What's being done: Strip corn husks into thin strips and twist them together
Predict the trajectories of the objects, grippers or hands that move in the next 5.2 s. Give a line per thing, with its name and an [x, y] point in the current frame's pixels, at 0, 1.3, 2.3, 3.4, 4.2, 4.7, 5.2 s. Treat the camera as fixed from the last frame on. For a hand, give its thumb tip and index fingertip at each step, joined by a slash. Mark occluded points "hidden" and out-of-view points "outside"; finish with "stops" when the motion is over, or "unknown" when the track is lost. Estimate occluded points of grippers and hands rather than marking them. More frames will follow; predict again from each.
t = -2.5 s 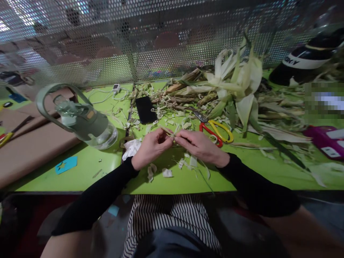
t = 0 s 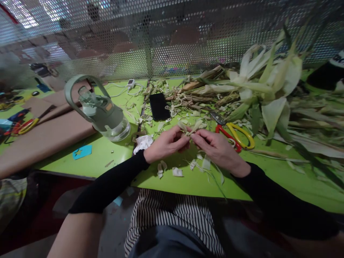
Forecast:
thin pale corn husk strips: [190, 132] [192, 133] [187, 131] [190, 132] [191, 140] [191, 134] [192, 135]
left hand: [194, 136]/[190, 134] [190, 137]/[192, 137] [185, 128]/[189, 133] [192, 134]/[187, 140] [189, 140]/[185, 146] [194, 133]/[186, 137] [192, 133]/[184, 138]
right hand: [188, 135]/[197, 146] [193, 127]/[203, 140] [187, 131]/[190, 138] [189, 135]/[191, 132] [187, 142]/[192, 140] [187, 138]/[191, 137] [186, 140]/[193, 140]

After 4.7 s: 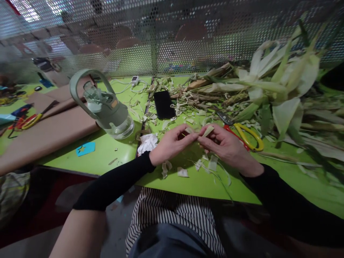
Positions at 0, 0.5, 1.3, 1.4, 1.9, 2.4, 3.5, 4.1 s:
thin pale corn husk strips: [199, 135] [200, 135] [194, 135] [194, 133] [194, 138] [195, 138] [195, 131] [192, 125]
left hand: [203, 134]/[193, 138] [200, 133]/[191, 138] [196, 134]/[190, 134] [196, 134]/[188, 133] [207, 137]/[193, 137] [203, 142]/[194, 142] [197, 133]/[195, 131] [190, 122]/[188, 123]
right hand: [194, 138]/[198, 137] [194, 140]/[200, 141] [196, 133]/[197, 133] [196, 133]/[197, 136] [195, 133]/[200, 144] [198, 133]/[211, 146] [199, 129]/[200, 138] [214, 118]/[208, 129]

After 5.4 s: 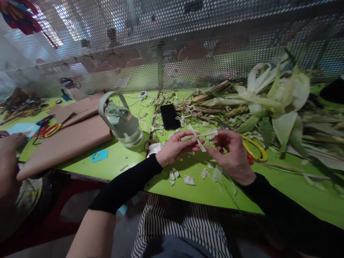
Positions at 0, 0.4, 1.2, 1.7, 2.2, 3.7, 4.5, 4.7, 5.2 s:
thin pale corn husk strips: [198, 137] [198, 140] [197, 147] [198, 145] [201, 145] [198, 146] [201, 148] [200, 149] [196, 147]
left hand: [199, 138]/[194, 135] [201, 139]/[195, 138] [204, 147]/[195, 148] [200, 144]/[196, 146] [204, 147]/[200, 142] [198, 150]/[196, 147] [202, 148]/[198, 151] [201, 149]/[197, 152] [199, 148]/[195, 151]
right hand: [203, 145]/[212, 132] [199, 149]/[194, 145] [196, 147]/[197, 148] [200, 149]/[195, 147] [199, 147]/[201, 150] [198, 149]/[199, 147] [202, 148]/[198, 146] [200, 148]/[198, 146] [200, 151]/[192, 147]

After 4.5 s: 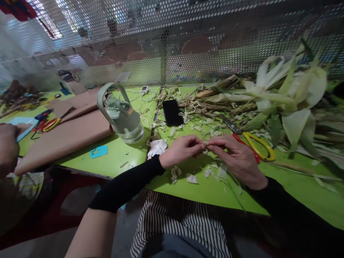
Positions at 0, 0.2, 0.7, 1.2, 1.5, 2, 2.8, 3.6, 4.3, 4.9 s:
thin pale corn husk strips: [206, 146] [204, 147] [201, 145] [203, 148] [203, 147] [204, 149] [200, 152] [202, 152] [202, 148] [208, 142]
left hand: [207, 146]/[202, 149] [206, 147]/[201, 150] [203, 146]/[199, 148] [210, 145]/[202, 149] [210, 144]/[202, 148] [205, 148]/[201, 152] [197, 153]/[199, 152] [201, 154]/[200, 152] [202, 152]/[199, 150] [208, 142]/[204, 141]
right hand: [207, 146]/[203, 144] [205, 146]/[202, 144] [205, 149]/[196, 145] [207, 148]/[198, 146] [209, 148]/[201, 149] [208, 151]/[204, 155] [204, 151]/[202, 154] [205, 150]/[205, 155] [203, 147]/[206, 149] [209, 141]/[204, 142]

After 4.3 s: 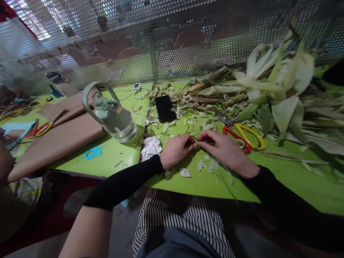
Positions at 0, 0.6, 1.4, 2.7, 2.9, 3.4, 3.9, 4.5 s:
thin pale corn husk strips: [196, 142] [200, 135] [205, 138] [195, 144] [195, 142] [196, 142] stops
left hand: [196, 145]/[193, 144] [200, 135]/[197, 134] [197, 145]/[203, 140] [200, 148]/[195, 149] [198, 147]/[196, 146] [200, 153]/[199, 132] [201, 146]/[200, 147] [204, 143]/[202, 146]
right hand: [196, 140]/[199, 142] [199, 134]/[197, 136] [203, 133]/[205, 137] [198, 141]/[198, 141] [196, 140]/[197, 139] [194, 143]/[196, 142] [197, 138]/[198, 142] [198, 136]/[199, 139]

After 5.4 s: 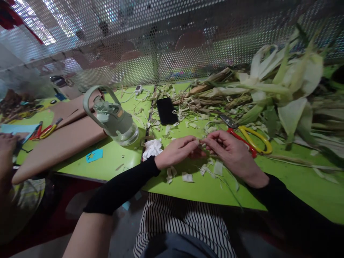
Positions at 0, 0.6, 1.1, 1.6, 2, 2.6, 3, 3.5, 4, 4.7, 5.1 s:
thin pale corn husk strips: [201, 143] [201, 148] [204, 140] [204, 137] [201, 143] [199, 140] [198, 143] [200, 139] [192, 138] stops
left hand: [204, 143]/[202, 148] [208, 150]/[209, 154] [200, 143]/[204, 144] [201, 136]/[208, 131] [200, 134]/[205, 136] [198, 133]/[203, 135] [197, 145]/[205, 140] [199, 136]/[203, 138] [199, 137]/[199, 135] [203, 144]/[200, 140] [197, 141]/[198, 136]
right hand: [202, 140]/[205, 142] [199, 142]/[199, 145] [206, 137]/[204, 139] [194, 142]/[197, 150] [199, 148]/[212, 159] [197, 145]/[207, 157] [202, 143]/[199, 138] [201, 139]/[205, 134] [197, 146]/[196, 147] [198, 141]/[199, 143] [203, 144]/[196, 143]

